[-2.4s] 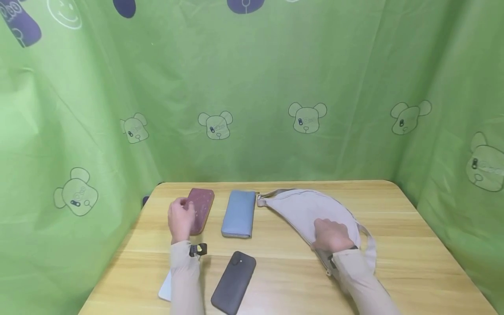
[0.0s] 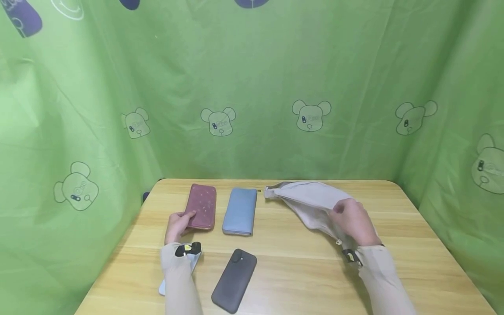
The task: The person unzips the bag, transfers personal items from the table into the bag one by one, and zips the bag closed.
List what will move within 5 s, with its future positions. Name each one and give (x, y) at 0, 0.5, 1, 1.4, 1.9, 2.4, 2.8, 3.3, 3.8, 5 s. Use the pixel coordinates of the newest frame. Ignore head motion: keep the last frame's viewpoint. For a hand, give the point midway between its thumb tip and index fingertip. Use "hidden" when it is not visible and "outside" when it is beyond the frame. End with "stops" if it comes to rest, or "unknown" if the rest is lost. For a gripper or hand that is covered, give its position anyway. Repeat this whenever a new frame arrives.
maroon wallet: (201, 207) (202, 206) (203, 205) (205, 201) (217, 194) (230, 191) (242, 191) (260, 201) (274, 215) (294, 222)
left hand: (206, 212) (208, 210) (209, 209) (211, 206) (221, 199) (234, 195) (244, 195) (261, 203) (274, 213) (294, 218)

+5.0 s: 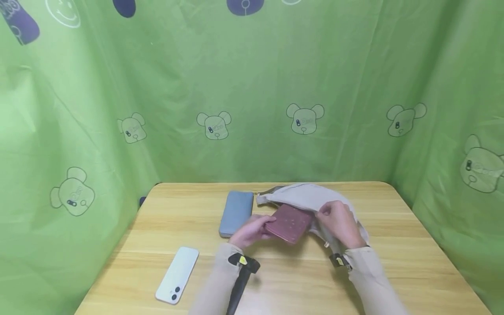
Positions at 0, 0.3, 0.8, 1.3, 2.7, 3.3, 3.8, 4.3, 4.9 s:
maroon wallet: (290, 223) (293, 224) (290, 226) (293, 232) (294, 229) (296, 228) (298, 231) (303, 228) (308, 228)
beige waist bag: (318, 207) (314, 206) (308, 211) stops
left hand: (290, 219) (295, 220) (299, 222) (303, 227) (304, 225) (305, 225) (307, 229) (311, 224) (257, 202)
right hand: (329, 214) (325, 217) (314, 223) (314, 227) (311, 224) (312, 222) (310, 221) (316, 218) (320, 215)

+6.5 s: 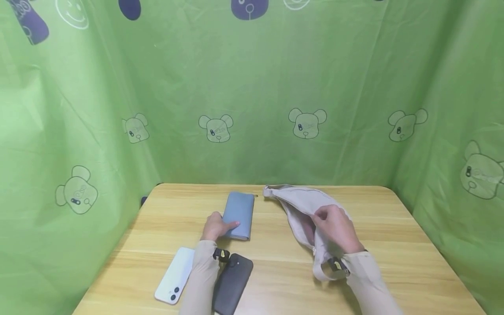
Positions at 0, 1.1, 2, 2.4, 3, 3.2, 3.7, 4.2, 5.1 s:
blue wallet: (238, 215) (239, 213) (241, 211) (244, 211) (250, 212) (253, 212) (260, 215) (270, 217) (285, 217)
left hand: (243, 221) (240, 216) (242, 214) (244, 214) (248, 213) (251, 214) (259, 215) (268, 217) (284, 220)

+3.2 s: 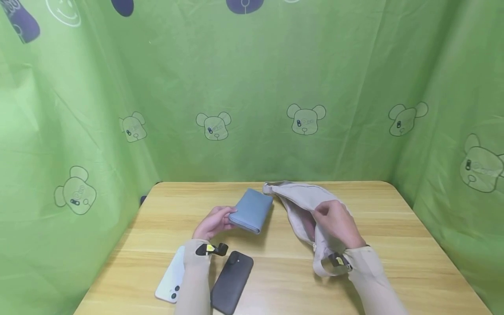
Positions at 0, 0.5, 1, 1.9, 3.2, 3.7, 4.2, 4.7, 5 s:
blue wallet: (252, 211) (259, 213) (269, 215) (285, 215) (292, 214) (288, 212) (291, 213) (294, 217) (294, 217)
left hand: (250, 211) (258, 212) (268, 214) (284, 217) (294, 216) (295, 216) (299, 217) (303, 220) (305, 222)
right hand: (325, 213) (324, 212) (324, 212) (322, 212) (318, 214) (314, 214) (317, 218) (317, 209) (315, 211)

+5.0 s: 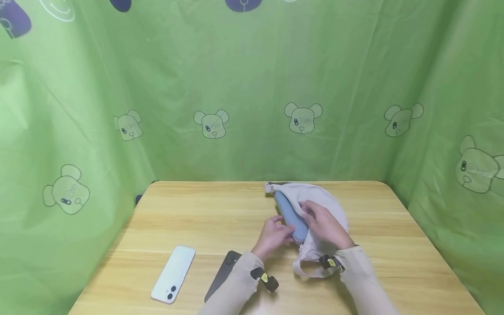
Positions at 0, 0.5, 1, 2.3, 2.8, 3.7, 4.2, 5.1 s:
blue wallet: (291, 217) (290, 218) (298, 232) (300, 225) (300, 225) (300, 225) hidden hidden
left hand: (303, 222) (302, 222) (307, 222) (296, 211) (301, 210) (306, 218) (307, 215) (245, 211)

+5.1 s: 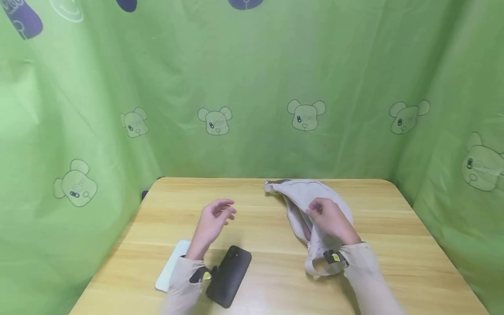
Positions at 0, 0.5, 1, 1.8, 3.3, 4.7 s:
white phone: (171, 265) (171, 265) (171, 265) (181, 267) (182, 261) (216, 207)
left hand: (246, 206) (195, 226) (184, 251) (191, 271) (188, 259) (221, 208)

